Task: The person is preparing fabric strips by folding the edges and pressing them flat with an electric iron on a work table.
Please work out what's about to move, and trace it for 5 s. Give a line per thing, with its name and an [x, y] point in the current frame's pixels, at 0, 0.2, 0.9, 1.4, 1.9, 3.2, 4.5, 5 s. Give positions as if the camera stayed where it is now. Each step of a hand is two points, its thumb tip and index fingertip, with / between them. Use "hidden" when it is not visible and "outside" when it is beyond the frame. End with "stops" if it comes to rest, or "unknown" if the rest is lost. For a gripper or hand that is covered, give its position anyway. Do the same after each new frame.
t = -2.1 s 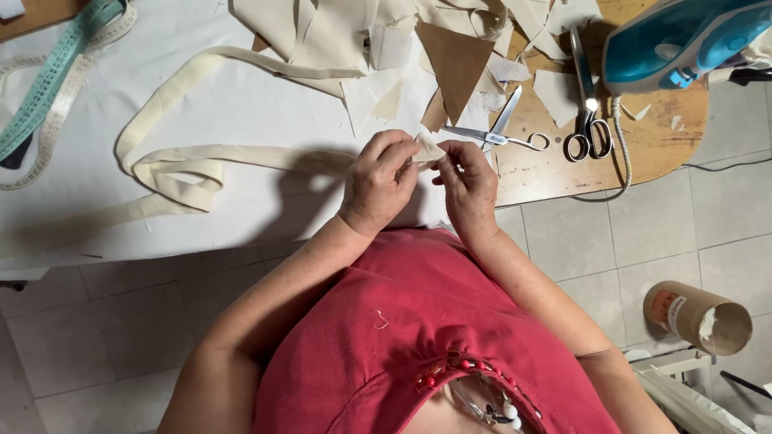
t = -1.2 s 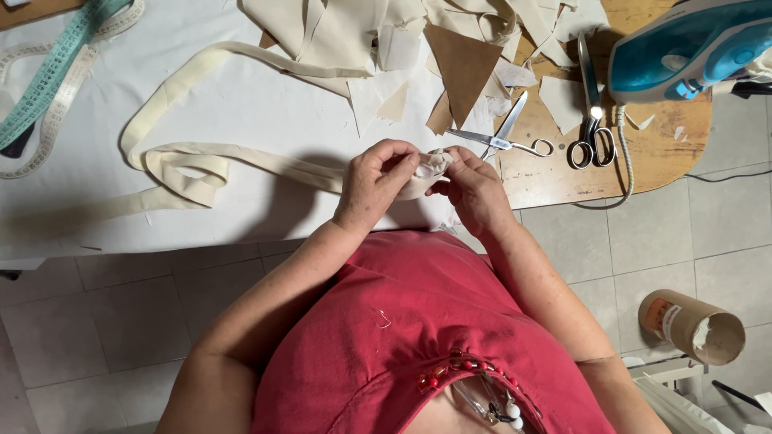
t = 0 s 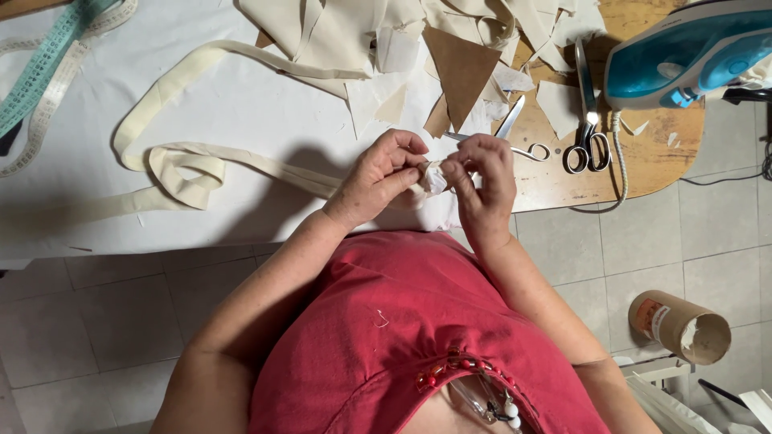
all-silver scissors: [504, 135] [504, 135] [504, 135] [504, 135] [504, 135] [504, 135] [499, 152] [545, 209]
left hand: [419, 172]/[424, 148] [418, 167]/[420, 146] [414, 164]/[416, 150] [427, 167]/[425, 146] [435, 165]/[447, 155] [434, 157]/[453, 149] [438, 152]/[439, 149] [440, 148]/[440, 145]
right hand: [448, 159]/[453, 157] [451, 166]/[443, 166] [448, 165]/[453, 171] [442, 166]/[453, 164] [437, 170]/[455, 160] [453, 162]/[473, 152] [482, 166]/[519, 172] [538, 233]/[538, 232]

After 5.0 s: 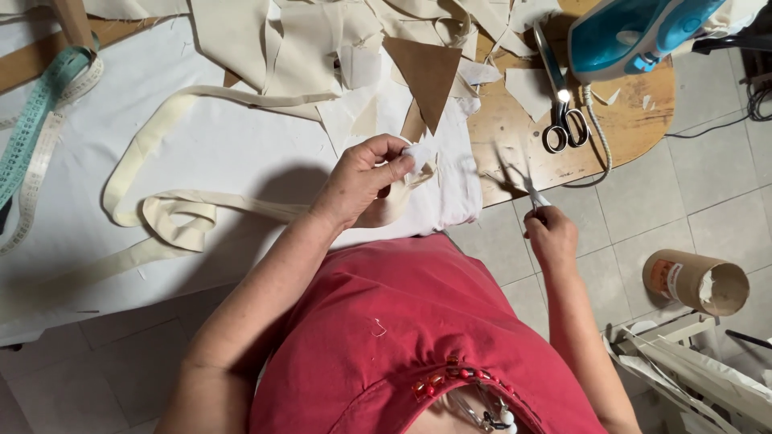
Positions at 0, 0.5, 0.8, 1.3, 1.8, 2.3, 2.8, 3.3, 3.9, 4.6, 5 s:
long cream fabric strip: [215, 199] [219, 202] [216, 201] [210, 203] [207, 204] [207, 204] [204, 204] [203, 202] [202, 202] [200, 208] [204, 210]
all-silver scissors: [532, 195] [547, 222] [512, 212] [490, 227] [475, 223] [463, 233] [451, 209] [446, 193] [445, 191] [506, 173] [497, 142]
left hand: [413, 158]/[413, 155] [424, 160]/[426, 158] [422, 154]/[423, 151] [407, 145]/[407, 140] [399, 132]/[400, 132] [403, 124]/[406, 125] [394, 116]/[395, 118] [409, 137]/[408, 136] [408, 157]/[409, 158] [420, 165]/[431, 154] [424, 172]/[436, 130]
right hand: [530, 219]/[530, 218] [529, 268]/[514, 228] [500, 268]/[461, 215] [458, 235]/[452, 237] [449, 236]/[437, 228] [456, 287]/[436, 214] [446, 264]/[459, 229] [437, 243]/[454, 206] [442, 245]/[456, 209] [481, 209]/[512, 198] [466, 162]/[466, 149]

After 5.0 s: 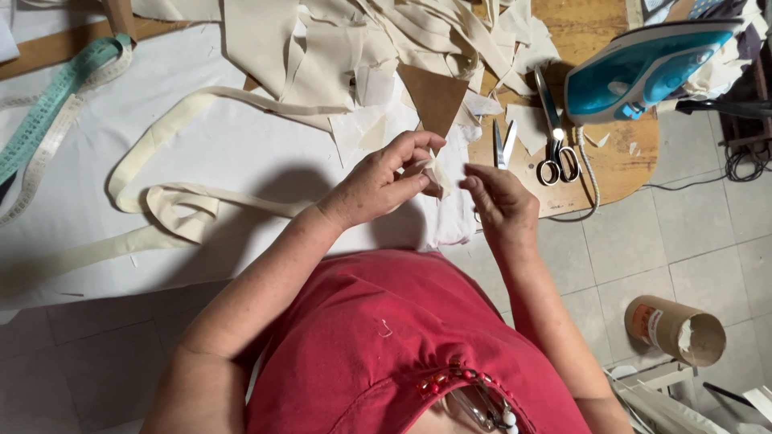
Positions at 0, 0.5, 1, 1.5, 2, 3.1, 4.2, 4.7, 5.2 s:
left hand: [428, 181]/[443, 143] [434, 190]/[440, 152] [425, 185]/[425, 177] [432, 173]/[435, 166] [431, 185]/[431, 171] [421, 180]/[426, 162] [424, 179]/[431, 163] [443, 196]/[438, 193] [436, 180]/[437, 184]
right hand: [467, 178]/[468, 166] [440, 187]/[447, 184] [450, 183]/[452, 194] [453, 172]/[451, 168] [454, 177]/[446, 165] [444, 183]/[448, 190] [439, 184]/[451, 178] [426, 197]/[441, 183] [438, 198]/[448, 191]

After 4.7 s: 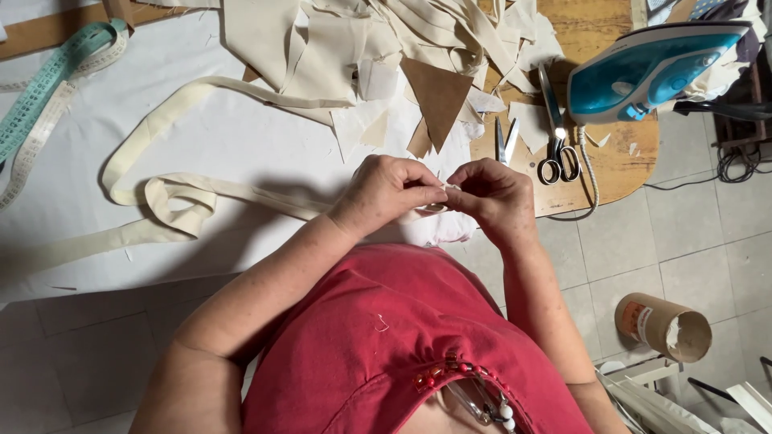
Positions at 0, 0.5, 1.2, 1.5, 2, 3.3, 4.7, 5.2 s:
left hand: [449, 194]/[444, 190] [442, 178]/[443, 182] [442, 181]/[441, 185] [441, 182]/[444, 188] [370, 194]/[358, 187] [361, 197]/[359, 189] [359, 188]/[359, 196] [353, 192]/[357, 201]
right hand: [431, 195]/[446, 181] [444, 196]/[454, 189] [447, 188]/[460, 187] [451, 183]/[463, 182] [416, 188]/[425, 185] [372, 193]/[373, 192] [591, 155]/[636, 152] [638, 92]/[650, 89]

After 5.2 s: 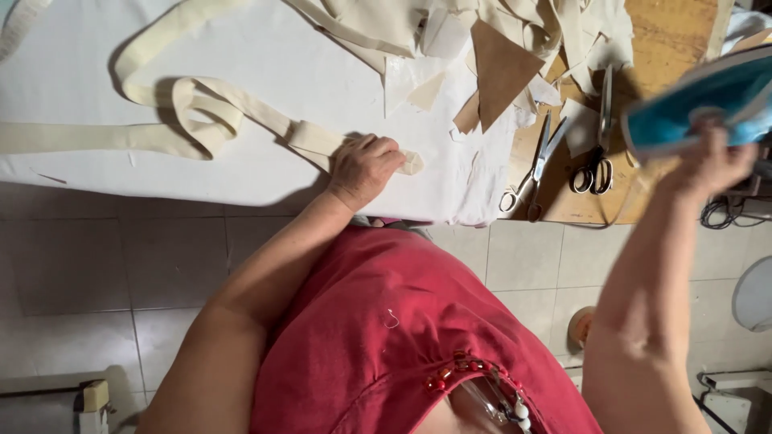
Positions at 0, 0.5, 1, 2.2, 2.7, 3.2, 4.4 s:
long cream fabric strip: [244, 104] [236, 100] [229, 95] [179, 78] [177, 77] [162, 70] [244, 139]
teal and white electric iron: [702, 108] [456, 220] [432, 206] [395, 169] [404, 178] [422, 185] [714, 133]
left hand: [398, 150]/[399, 161] [393, 151]/[388, 160] [357, 145]/[352, 143] [281, 141]/[268, 133] [275, 130]/[262, 121] [272, 140]/[257, 107] [413, 164]/[408, 170]
right hand: [708, 122]/[722, 122] [442, 224]/[472, 199] [416, 195]/[441, 175] [381, 184]/[381, 140] [393, 191]/[393, 146] [410, 187]/[426, 147] [761, 121]/[730, 141]

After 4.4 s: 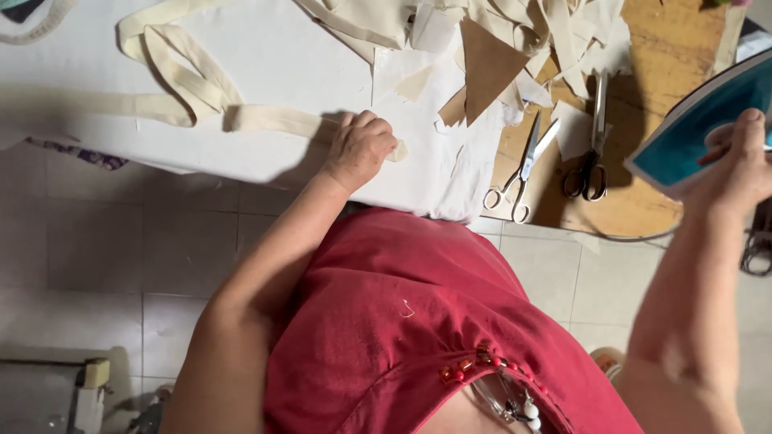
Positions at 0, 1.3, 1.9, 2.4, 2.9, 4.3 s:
long cream fabric strip: [229, 102] [221, 97] [113, 86] [84, 75] [51, 87] [217, 140]
teal and white electric iron: [706, 130] [691, 154] stops
left hand: [392, 144]/[387, 150] [436, 141]/[431, 132] [263, 119]/[271, 118] [181, 93]/[196, 84] [145, 63]/[166, 87] [76, 134]/[89, 139]
right hand: [753, 115]/[722, 137] [450, 159]/[452, 132] [260, 104]/[276, 133] [207, 78]/[222, 96] [149, 54]/[168, 42] [425, 127]/[385, 134]

